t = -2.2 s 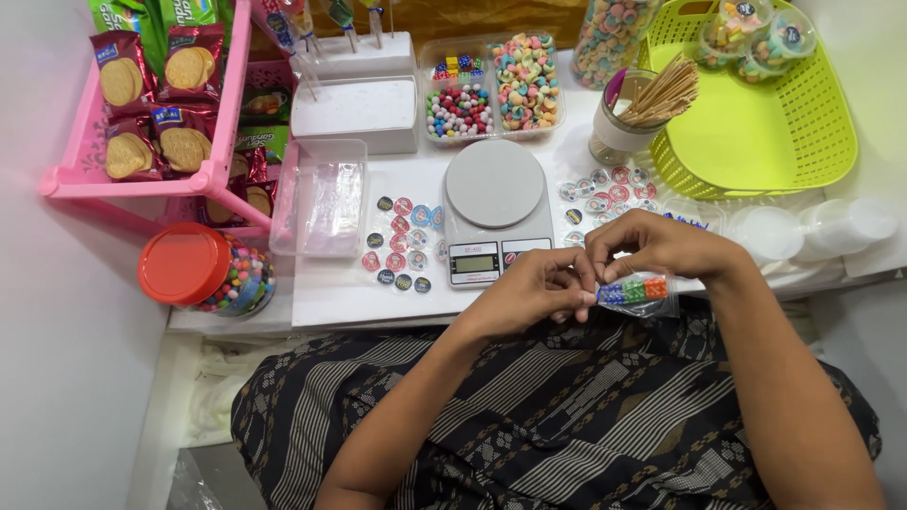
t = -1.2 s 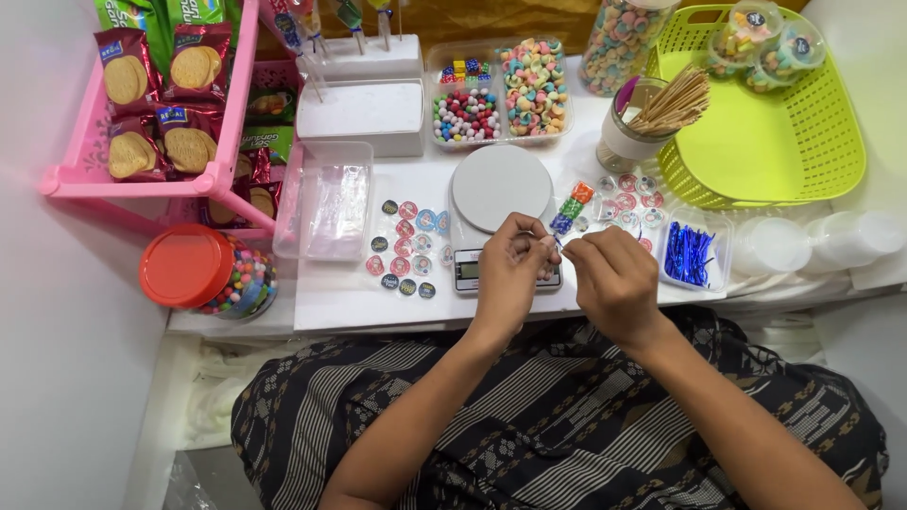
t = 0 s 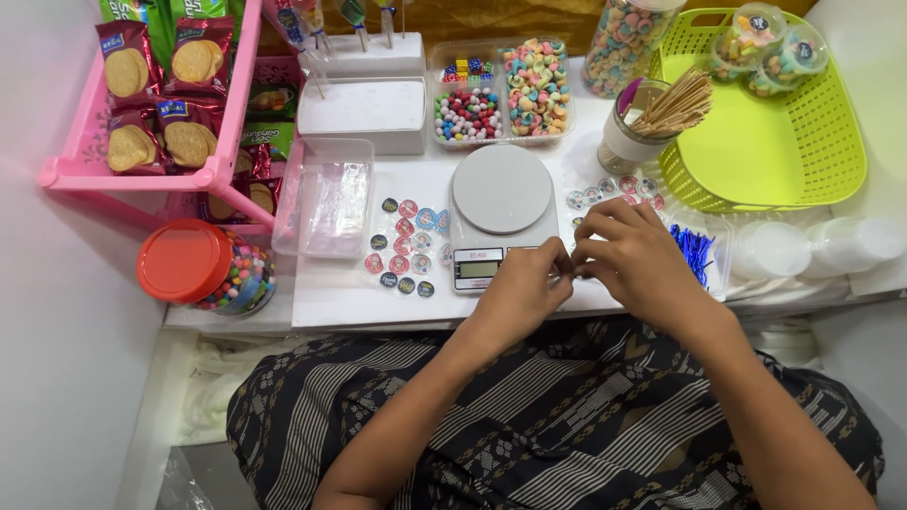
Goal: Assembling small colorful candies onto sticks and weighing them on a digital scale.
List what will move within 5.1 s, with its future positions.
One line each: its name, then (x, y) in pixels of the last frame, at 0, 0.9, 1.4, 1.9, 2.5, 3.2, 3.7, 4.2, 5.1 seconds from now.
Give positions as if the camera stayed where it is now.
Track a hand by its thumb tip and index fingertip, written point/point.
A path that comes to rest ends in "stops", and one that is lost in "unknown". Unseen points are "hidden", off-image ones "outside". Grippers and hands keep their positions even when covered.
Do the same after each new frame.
wrapped colorful candy skewer: hidden (570, 215) (566, 212) (570, 215) (592, 223) (616, 312) (584, 233) (555, 210) (551, 202)
left hand: (567, 282)/(565, 273) (546, 240)/(549, 237) (542, 237)/(546, 234) (545, 237)/(546, 239) (561, 245)/(560, 248) (580, 310)/(590, 299) (561, 255)/(554, 244) (540, 236)/(533, 234) (536, 228)/(536, 234)
right hand: (572, 263)/(584, 265) (551, 240)/(560, 247) (557, 239)/(560, 244) (558, 242)/(558, 248) (574, 230)/(575, 242) (589, 290)/(593, 299) (567, 246)/(567, 245) (554, 259)/(544, 234) (543, 293)/(534, 226)

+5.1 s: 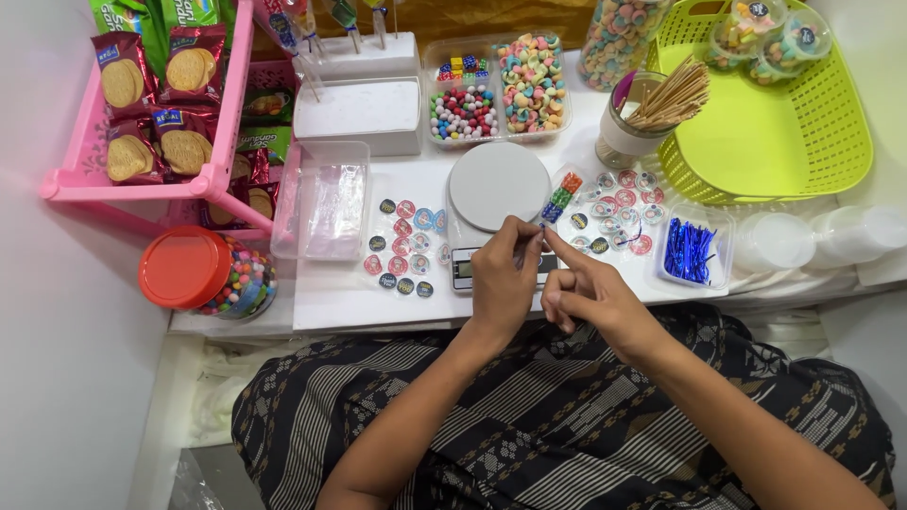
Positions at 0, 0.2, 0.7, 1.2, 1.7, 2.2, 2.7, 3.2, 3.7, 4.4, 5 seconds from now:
wrapped colorful candy skewer: (556, 205) (543, 195) (580, 219) (563, 232) (561, 233) (558, 233) (559, 237) (550, 235) (534, 226) (512, 221) (512, 221)
left hand: (541, 232)/(541, 238) (529, 223)/(525, 224) (573, 238)/(553, 230) (550, 239)/(550, 240) (550, 240)/(548, 238) (544, 240)/(544, 234) (548, 239)/(548, 239) (535, 234)/(537, 236) (518, 227)/(517, 221) (475, 202)/(473, 202) (417, 242)/(422, 231)
right hand: (549, 297)/(539, 230) (561, 269)/(540, 227) (586, 228)/(580, 238) (576, 229)/(565, 241) (574, 234)/(569, 234) (577, 225)/(568, 235) (573, 227)/(566, 237) (568, 227)/(563, 241) (552, 221)/(545, 219) (553, 223)/(548, 198) (539, 250)/(531, 260)

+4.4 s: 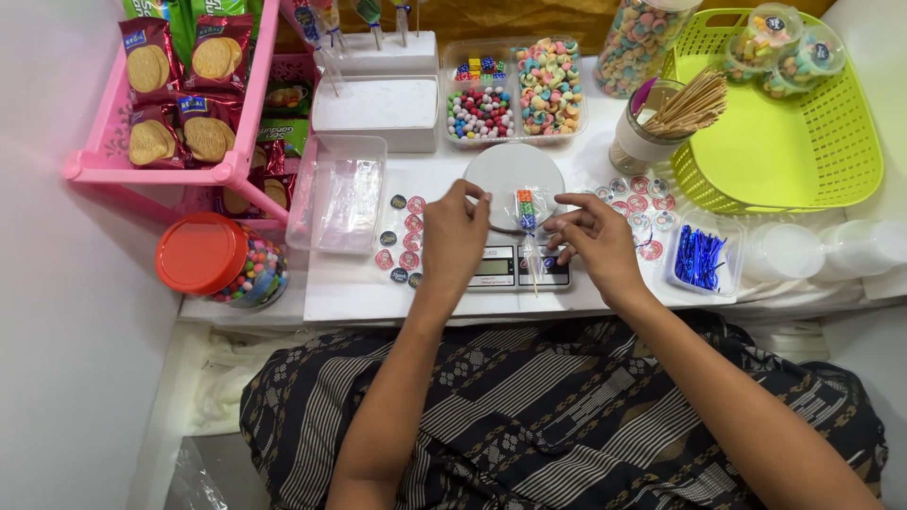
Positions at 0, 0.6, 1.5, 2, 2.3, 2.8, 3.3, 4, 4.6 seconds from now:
left hand: (484, 200)/(482, 200) (424, 237)/(430, 226) (419, 281)/(430, 275) (416, 275)/(425, 277) (415, 282)/(426, 275) (418, 286)/(421, 283) (461, 272)/(461, 268) (513, 200)/(520, 196) (511, 212)/(520, 206)
right hand: (559, 223)/(555, 199) (545, 250)/(536, 259) (545, 250)/(536, 260) (545, 258)/(535, 261) (545, 259)/(533, 262) (545, 258)/(534, 264) (544, 257)/(535, 265) (547, 258)/(538, 267) (537, 254)/(533, 257)

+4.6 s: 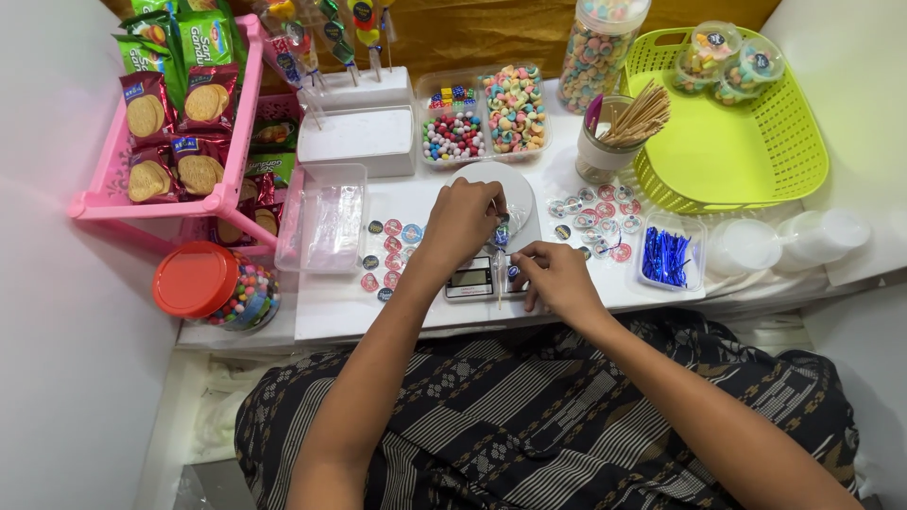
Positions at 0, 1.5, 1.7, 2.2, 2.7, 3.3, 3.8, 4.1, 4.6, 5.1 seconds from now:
wrapped colorful candy skewer: (500, 235) (501, 238) (501, 237) (500, 234) (501, 230) (497, 230) (502, 222) (498, 223) (489, 215) (493, 209)
round black sticker: hidden hidden hidden (498, 223) (498, 222) (497, 221) (501, 209) (497, 211) (489, 201) (492, 194)
left hand: (491, 222)/(498, 216) (495, 228)/(490, 208) (498, 226)/(492, 213) (489, 204)/(486, 199) (501, 222)/(491, 192) (495, 212)/(497, 200) (508, 235)/(500, 229) (504, 241)/(499, 238) (491, 235)/(486, 229) (502, 241)/(493, 233)
right hand: (517, 259)/(515, 264) (503, 262)/(510, 255) (504, 261)/(511, 253) (503, 259)/(510, 249) (503, 255)/(507, 242) (502, 257)/(506, 242) (504, 248)/(510, 237) (502, 251)/(509, 240) (496, 263)/(490, 255) (495, 256)/(494, 247)

